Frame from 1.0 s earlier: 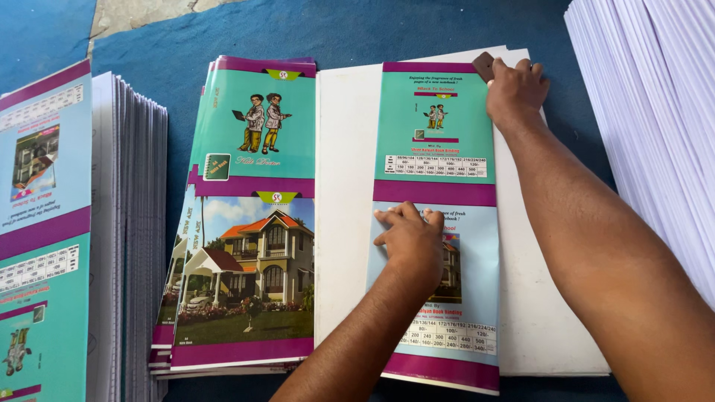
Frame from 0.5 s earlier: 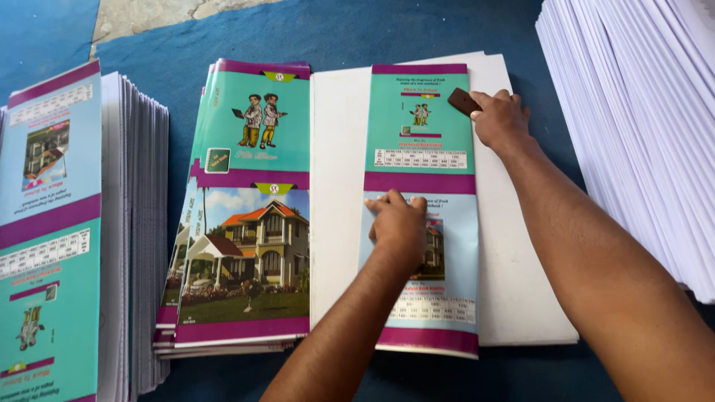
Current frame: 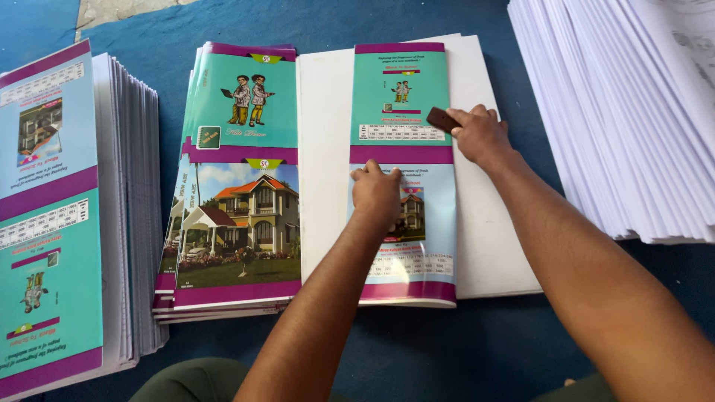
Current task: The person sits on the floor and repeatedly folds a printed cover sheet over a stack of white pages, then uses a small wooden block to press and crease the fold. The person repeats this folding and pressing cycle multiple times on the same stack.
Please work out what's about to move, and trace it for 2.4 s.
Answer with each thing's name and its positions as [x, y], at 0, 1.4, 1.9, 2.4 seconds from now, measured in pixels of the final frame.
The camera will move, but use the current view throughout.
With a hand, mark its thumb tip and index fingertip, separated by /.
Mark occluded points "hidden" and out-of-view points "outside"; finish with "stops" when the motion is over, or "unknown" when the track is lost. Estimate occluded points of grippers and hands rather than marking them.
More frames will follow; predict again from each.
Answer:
small dark wooden block: [442, 121] [434, 179] [433, 227] [437, 265]
folded printed cover sheet: [403, 168] [396, 150] stops
left hand: [387, 224]/[394, 175] [385, 186]/[389, 155] [379, 207]/[385, 155] [378, 188]/[382, 159]
right hand: [452, 130]/[448, 111] [447, 187]/[432, 167] [454, 229]/[432, 216] [456, 259]/[433, 253]

